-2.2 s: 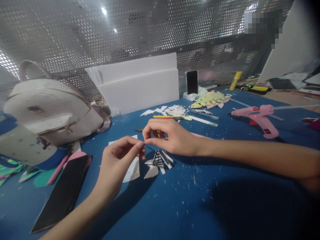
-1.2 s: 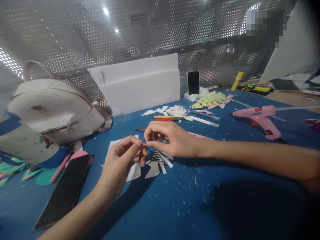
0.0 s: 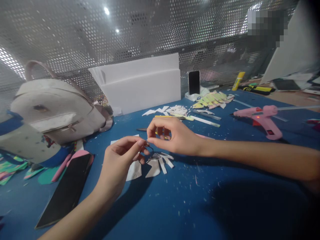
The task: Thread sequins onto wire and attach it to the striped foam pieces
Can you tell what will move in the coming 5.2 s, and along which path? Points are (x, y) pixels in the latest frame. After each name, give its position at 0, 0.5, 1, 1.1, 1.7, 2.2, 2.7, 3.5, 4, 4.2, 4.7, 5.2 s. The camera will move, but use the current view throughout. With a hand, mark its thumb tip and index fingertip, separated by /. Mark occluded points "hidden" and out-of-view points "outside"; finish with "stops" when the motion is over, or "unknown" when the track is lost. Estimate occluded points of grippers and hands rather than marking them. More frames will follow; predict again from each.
left hand: (147, 141)/(147, 144) (148, 142)/(147, 146) (148, 143)/(148, 147) (147, 142)/(147, 146) (146, 141)/(145, 145) (149, 142)/(147, 147) (148, 142)/(147, 146) (146, 141)/(145, 144) (147, 141)/(146, 146) (148, 142)/(147, 147) (150, 147)/(149, 150) (151, 151)/(149, 150)
right hand: (149, 141)/(151, 140) (147, 142)/(149, 142) (146, 143)/(149, 142) (146, 143)/(149, 142) (146, 143)/(148, 143) (148, 142)/(151, 142) (152, 147)/(152, 147) (148, 147)/(151, 146) (150, 144)/(151, 144) (150, 142)/(150, 142) (149, 152)/(151, 148) (151, 150)/(154, 151)

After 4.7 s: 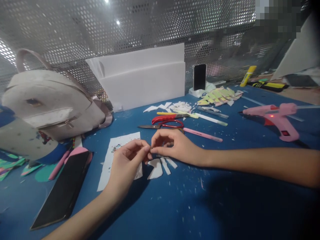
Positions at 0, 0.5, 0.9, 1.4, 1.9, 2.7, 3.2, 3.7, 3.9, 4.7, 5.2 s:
thin black wire piece: (151, 153) (155, 155) (156, 153) (155, 154) stops
left hand: (152, 147)/(151, 151) (153, 151)/(151, 151) (154, 151)/(151, 150) (152, 151)/(149, 147) (152, 154)/(148, 145) (152, 153)/(148, 145) (153, 153)/(148, 145) stops
right hand: (151, 153)/(153, 149) (154, 151)/(156, 152) (155, 149)/(157, 150) (157, 153)/(159, 153) (158, 154)/(159, 153) (157, 154)/(160, 154) (156, 154)/(159, 153) stops

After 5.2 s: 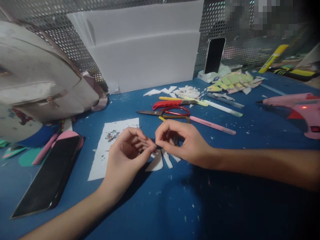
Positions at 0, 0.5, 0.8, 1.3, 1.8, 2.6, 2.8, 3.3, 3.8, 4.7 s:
left hand: (156, 144)/(146, 140) (156, 148)/(159, 147) (156, 148)/(159, 148) (154, 144)/(156, 148) (155, 148)/(156, 151) (152, 154)/(158, 152) (153, 154)/(159, 153) (153, 154)/(158, 153) stops
right hand: (159, 143)/(159, 143) (160, 143)/(160, 143) (160, 143)/(160, 142) (160, 146)/(163, 146) (160, 148)/(163, 147) (162, 151)/(167, 150) stops

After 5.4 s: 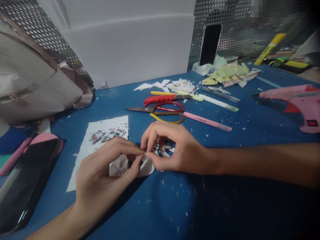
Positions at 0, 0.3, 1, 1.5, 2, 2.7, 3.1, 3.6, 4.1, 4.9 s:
left hand: (142, 158)/(145, 157) (140, 155)/(145, 154) (139, 153)/(145, 155) (140, 154)/(146, 156) (140, 155)/(145, 156) (141, 154)/(144, 155) (139, 146)/(141, 148) (139, 147)/(139, 146) (139, 149)/(137, 150) (146, 152)/(143, 151)
right hand: (148, 156)/(154, 156) (149, 153)/(153, 152) (148, 152)/(153, 151) (148, 153)/(153, 153) (149, 153)/(153, 153) (147, 151)/(150, 150) (148, 144)/(148, 145) (147, 141)/(148, 142) (151, 142)/(149, 143) (150, 149)/(151, 150)

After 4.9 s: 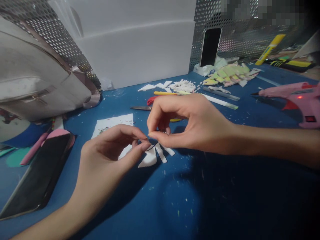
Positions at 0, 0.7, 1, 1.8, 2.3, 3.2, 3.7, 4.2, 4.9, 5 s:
left hand: (149, 141)/(147, 140) (149, 139)/(150, 143) (148, 140)/(149, 142) (149, 141)/(150, 144) (149, 143)/(150, 146) (150, 143)/(149, 148) (151, 145)/(150, 150) (149, 144)/(150, 148) (141, 147)/(141, 148) (140, 147)/(140, 150)
right hand: (153, 136)/(155, 136) (155, 133)/(158, 135) (157, 134)/(157, 135) (157, 136)/(158, 137) (158, 136)/(160, 138) (159, 139)/(160, 140) (158, 141)/(159, 142) (159, 140)/(161, 140) (156, 139)/(160, 146) (155, 139)/(160, 147)

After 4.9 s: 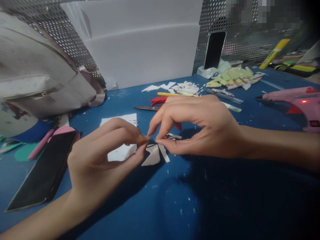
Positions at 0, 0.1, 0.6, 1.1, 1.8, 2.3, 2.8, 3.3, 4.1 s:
left hand: (147, 145)/(148, 146) (146, 145)/(146, 148) (147, 144)/(144, 150) (147, 144)/(141, 152) (147, 144)/(143, 150) (147, 140)/(150, 142) stops
right hand: (162, 137)/(166, 144) (162, 138)/(167, 145) (163, 138)/(167, 147) (162, 138)/(166, 146) (161, 138)/(165, 146) (156, 140)/(159, 138) (149, 136)/(151, 135) (148, 139)/(152, 137) (149, 142)/(151, 138)

